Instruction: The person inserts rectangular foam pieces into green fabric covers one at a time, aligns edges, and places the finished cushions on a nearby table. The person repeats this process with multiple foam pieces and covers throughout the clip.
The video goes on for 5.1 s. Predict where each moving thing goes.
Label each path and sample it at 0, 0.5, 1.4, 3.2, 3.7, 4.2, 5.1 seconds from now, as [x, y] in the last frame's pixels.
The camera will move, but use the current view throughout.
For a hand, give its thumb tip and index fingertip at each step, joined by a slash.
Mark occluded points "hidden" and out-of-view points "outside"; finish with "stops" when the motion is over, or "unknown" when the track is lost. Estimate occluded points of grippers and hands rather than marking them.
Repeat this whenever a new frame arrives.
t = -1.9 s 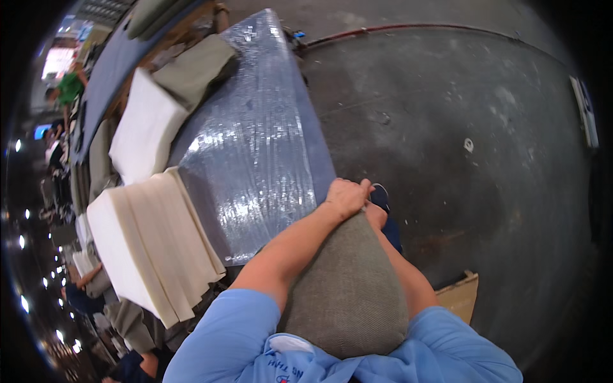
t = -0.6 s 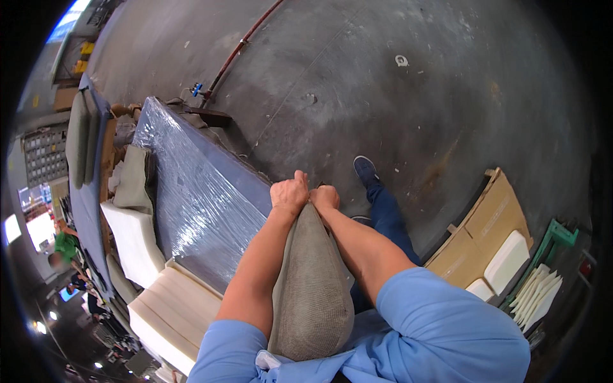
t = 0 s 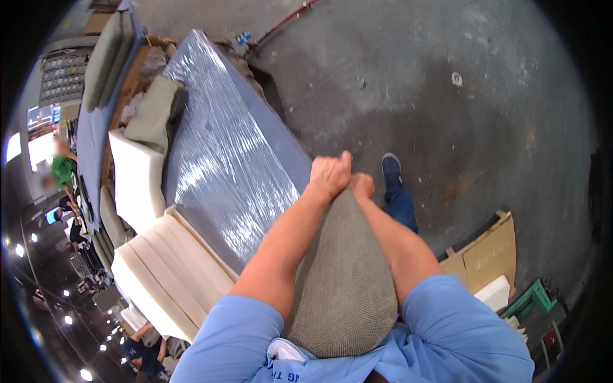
green fabric-covered foam cushion: [343, 282] [330, 279] [347, 254] [334, 245] [337, 253] [338, 246] [340, 247]
left hand: [351, 161]/[342, 161] [304, 187]/[292, 182] [301, 204]/[300, 203] [299, 208]/[298, 212] [301, 213]/[301, 217] [295, 209]/[298, 213] [294, 208]/[297, 214]
right hand: [346, 172]/[351, 177] [344, 163]/[347, 177] [317, 203]/[317, 187] [305, 188]/[310, 184] stops

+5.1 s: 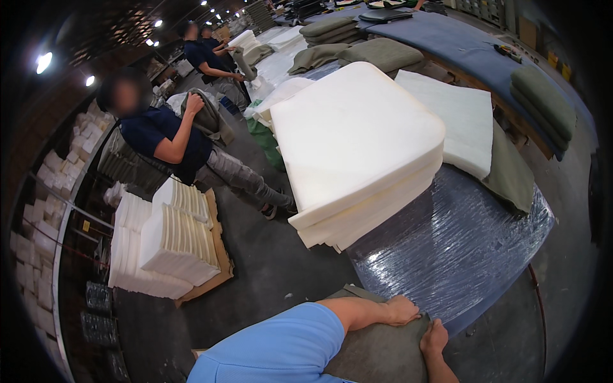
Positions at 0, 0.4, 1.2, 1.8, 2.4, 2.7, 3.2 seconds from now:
left hand: [420, 317]/[409, 314] [419, 316]/[410, 314] [422, 316]/[413, 315] [423, 315]/[413, 314] [422, 316]/[413, 315] [422, 316]/[413, 314] [400, 316]/[396, 310]

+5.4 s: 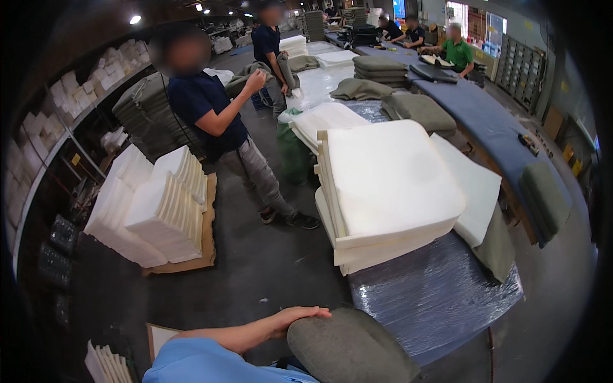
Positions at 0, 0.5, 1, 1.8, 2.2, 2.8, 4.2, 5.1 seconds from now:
green fabric-covered foam cushion: [351, 349] [373, 352] [378, 359] [379, 355] [392, 357] [399, 364] [387, 366] [387, 371]
left hand: [319, 307]/[329, 317] [322, 311]/[340, 322] [341, 338]/[359, 344] [351, 344]/[355, 329] [355, 350]/[354, 337] [349, 359]/[357, 351] [339, 352]/[344, 349] [332, 353]/[339, 349]

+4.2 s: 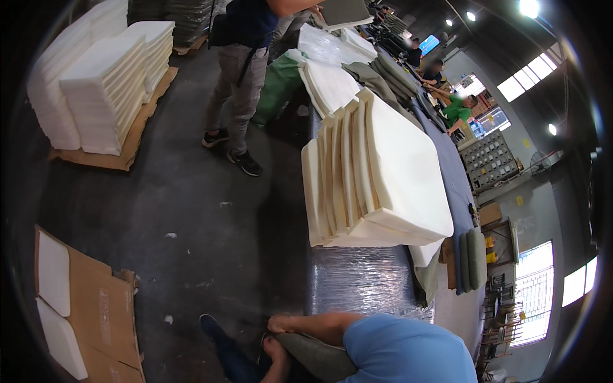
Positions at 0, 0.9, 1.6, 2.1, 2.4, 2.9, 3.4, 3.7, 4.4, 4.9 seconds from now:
green fabric-covered foam cushion: [318, 356] [324, 362] [319, 360] [322, 362] [320, 366] [326, 368] [321, 368] [315, 371] [306, 372] [307, 372]
left hand: [271, 332]/[274, 329] [270, 334]/[278, 330] [260, 330]/[273, 327] [270, 334]/[277, 334] [266, 332]/[271, 328] [267, 331]/[279, 328] [268, 327]/[274, 324] [267, 328]/[272, 324] [258, 320]/[260, 320] [289, 363]/[305, 355]
right hand: [278, 331]/[279, 330] [266, 329]/[271, 329] [261, 333]/[273, 332] [265, 331]/[271, 329] [258, 331]/[273, 330] [264, 330]/[280, 327] [269, 327]/[274, 325] [271, 326]/[273, 325] [271, 321]/[269, 317] [266, 312]/[269, 308]

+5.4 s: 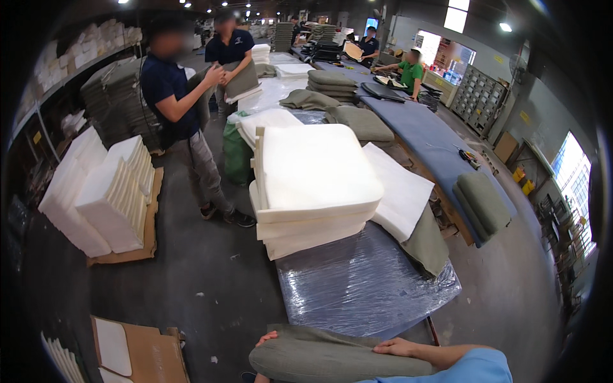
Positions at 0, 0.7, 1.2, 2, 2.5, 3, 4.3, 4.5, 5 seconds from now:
green fabric-covered foam cushion: [335, 356] [342, 364] [345, 352] [313, 366] [301, 368] [301, 364] stops
left hand: [259, 337]/[275, 335] [267, 357]/[275, 350] [261, 320]/[282, 326] [240, 333]/[257, 337] [295, 327]/[303, 314] [318, 330]/[317, 326] [331, 321]/[324, 324] [323, 329]/[313, 325] [327, 322]/[314, 324]
right hand: [370, 349]/[371, 349] [394, 348]/[383, 349] [393, 352]/[384, 348] [346, 335]/[350, 329] [342, 328]/[347, 327] [332, 338]/[339, 336] [335, 319]/[337, 327] stops

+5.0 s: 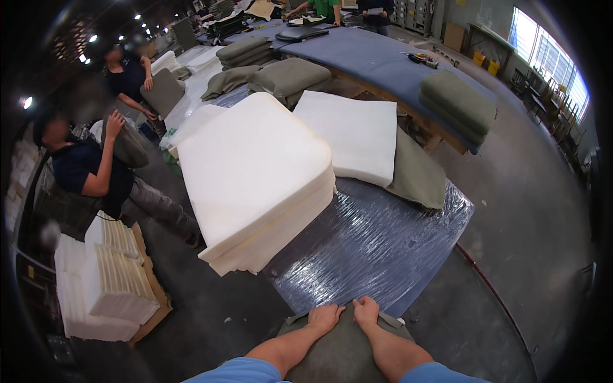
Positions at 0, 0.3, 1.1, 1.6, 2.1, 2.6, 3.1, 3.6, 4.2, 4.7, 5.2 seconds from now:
right hand: [355, 298]/[357, 303] [350, 310]/[357, 311] [354, 306]/[362, 306] stops

